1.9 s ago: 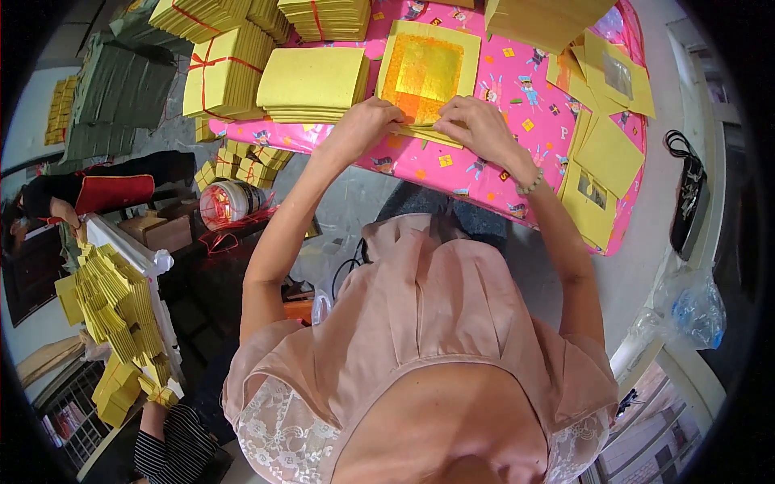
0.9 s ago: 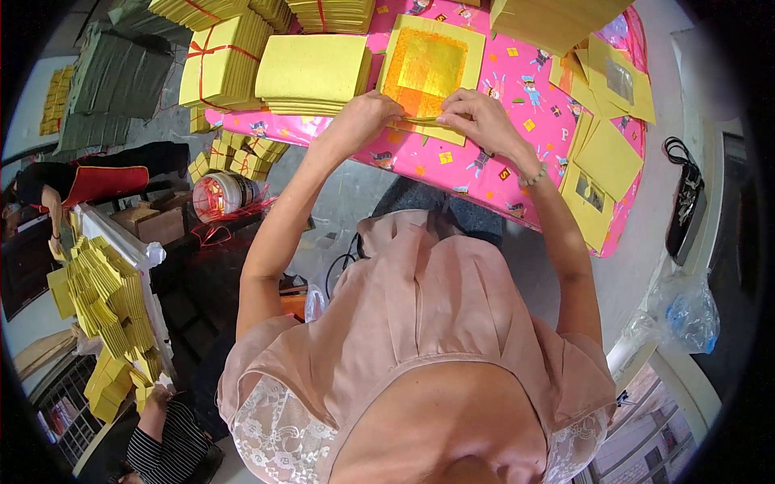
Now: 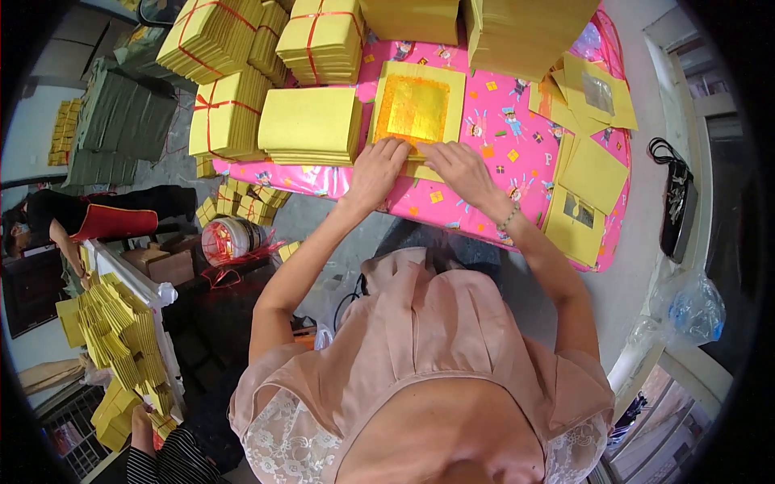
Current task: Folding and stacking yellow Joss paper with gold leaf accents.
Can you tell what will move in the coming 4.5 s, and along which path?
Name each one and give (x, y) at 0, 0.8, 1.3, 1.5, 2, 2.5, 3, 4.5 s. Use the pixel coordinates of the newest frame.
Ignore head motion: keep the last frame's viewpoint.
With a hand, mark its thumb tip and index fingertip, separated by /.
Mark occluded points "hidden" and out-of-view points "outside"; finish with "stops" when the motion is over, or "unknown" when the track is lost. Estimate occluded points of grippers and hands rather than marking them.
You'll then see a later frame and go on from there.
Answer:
yellow joss paper sheets with gold leaf: (418, 109) (416, 99) (419, 89) (419, 88) (420, 86) (419, 89) (417, 81) (310, 125)
left hand: (400, 163)/(405, 146) (420, 150)/(424, 115) (443, 132)/(432, 92) (442, 131)/(432, 94) (440, 132)/(431, 95) (427, 136)/(416, 98) (429, 117)/(404, 93) (310, 141)/(267, 142)
right hand: (433, 166)/(424, 147) (440, 101)/(445, 95) (440, 78)/(446, 72) (441, 77)/(447, 72) (441, 125)/(441, 98) (434, 144)/(437, 109) (442, 112)/(442, 96) (347, 119)/(359, 93)

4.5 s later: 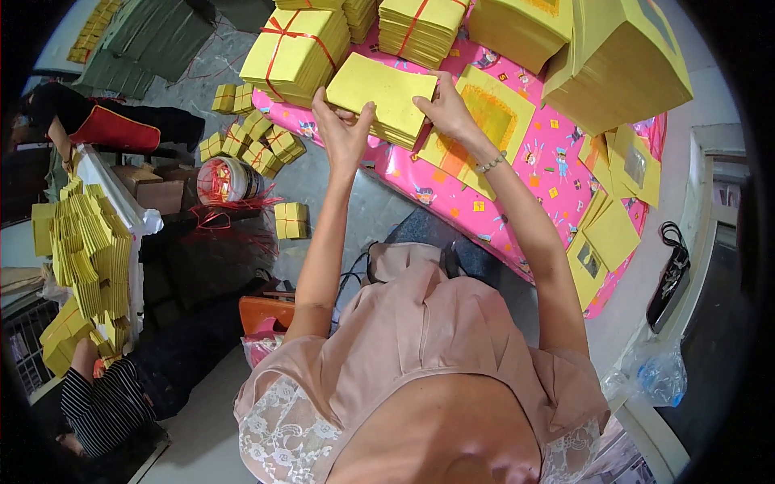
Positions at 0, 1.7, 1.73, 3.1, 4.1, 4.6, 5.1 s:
yellow joss paper sheets with gold leaf: (487, 123) (482, 125) (482, 126) (483, 124) (493, 105) stops
left hand: (372, 107)/(323, 92) (436, 169)/(450, 156) (437, 169)/(450, 156) (441, 167)/(448, 160) (490, 152)/(496, 112) stops
right hand: (413, 100)/(431, 79) (469, 169)/(473, 173) (469, 169)/(473, 173) (466, 180)/(472, 166) (507, 97)/(511, 96) (504, 94)/(509, 91) (508, 105)/(513, 93)

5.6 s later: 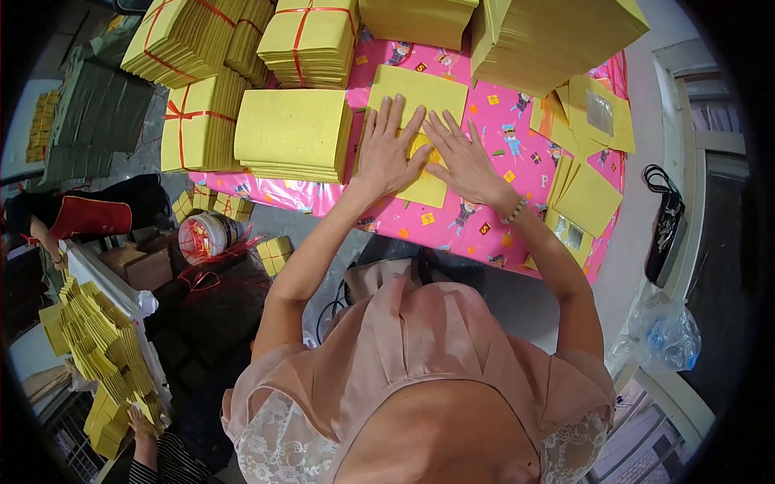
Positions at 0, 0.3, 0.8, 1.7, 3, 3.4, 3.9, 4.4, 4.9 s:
yellow joss paper sheets with gold leaf: (418, 100) (413, 100) (416, 94) (286, 121) (291, 124) stops
yellow joss paper sheets with gold leaf: (424, 179) (424, 179) (424, 179) (424, 179) (424, 179) (414, 166) (422, 162) (432, 146) (431, 115)
left hand: (427, 147)/(422, 107) (418, 141)/(408, 100) (409, 101)/(407, 108) (276, 131)/(232, 129) (302, 148)/(291, 122) (327, 166)/(315, 135) (372, 180)/(382, 153) (389, 164)/(392, 159) (407, 130)/(415, 105)

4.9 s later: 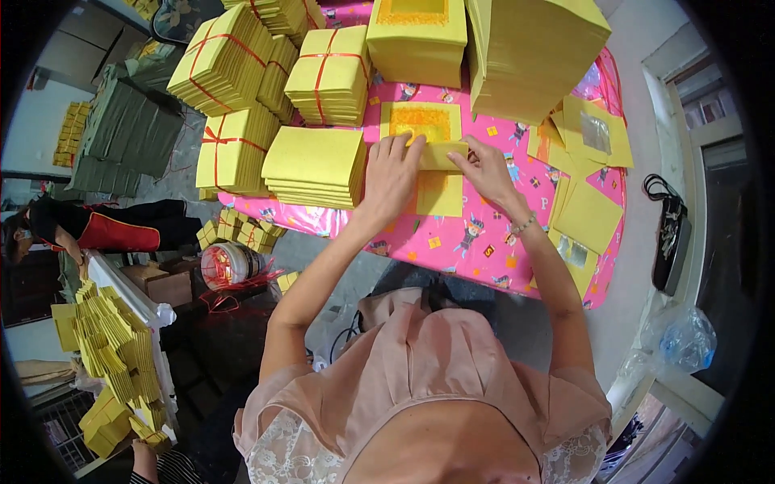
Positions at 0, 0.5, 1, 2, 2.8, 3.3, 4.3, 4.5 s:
yellow joss paper sheets with gold leaf: (424, 139) (421, 126) (422, 128) (421, 124) (423, 124) (425, 116) (315, 160) (315, 159)
left hand: (416, 162)/(422, 139) (439, 170)/(431, 131) unknown
right hand: (449, 159)/(457, 148) (443, 116)/(455, 109) (447, 115)/(459, 110) (443, 173)/(439, 138) (439, 161)/(435, 137) (449, 151)/(448, 134) (342, 160)/(356, 142) (342, 166)/(362, 140)

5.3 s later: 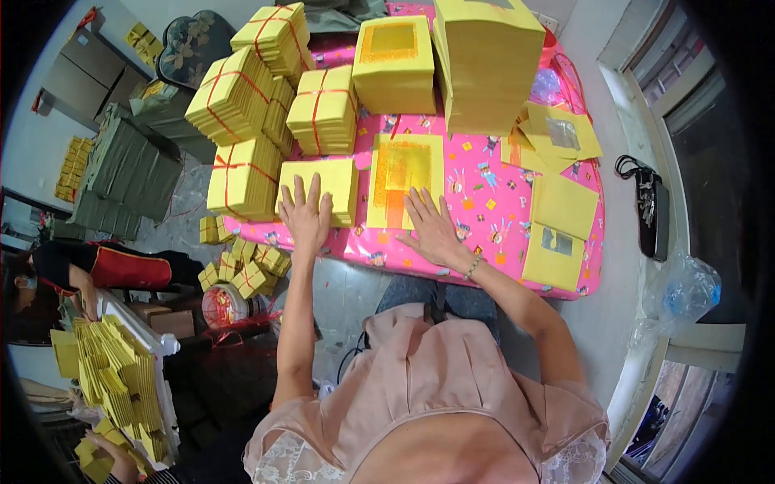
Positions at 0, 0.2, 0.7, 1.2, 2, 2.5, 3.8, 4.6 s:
thin pile of unfolded gold-leaf joss paper: (407, 179) (407, 179) (407, 179) (407, 187) (401, 138) (380, 48) (391, 44) (391, 44)
left hand: (328, 197)/(316, 176) (325, 190)/(312, 172) (357, 207)/(353, 185) (413, 240)/(382, 210) (372, 163)/(363, 156) (345, 67)/(344, 72) (335, 213)/(320, 189) (238, 254)/(233, 239)
right hand: (399, 237)/(409, 197) (401, 239)/(407, 203) (431, 202)/(438, 167) (437, 211)/(450, 189) (443, 146)/(450, 145) (410, 87)/(415, 87) (371, 180)/(368, 179) (301, 182)/(305, 181)

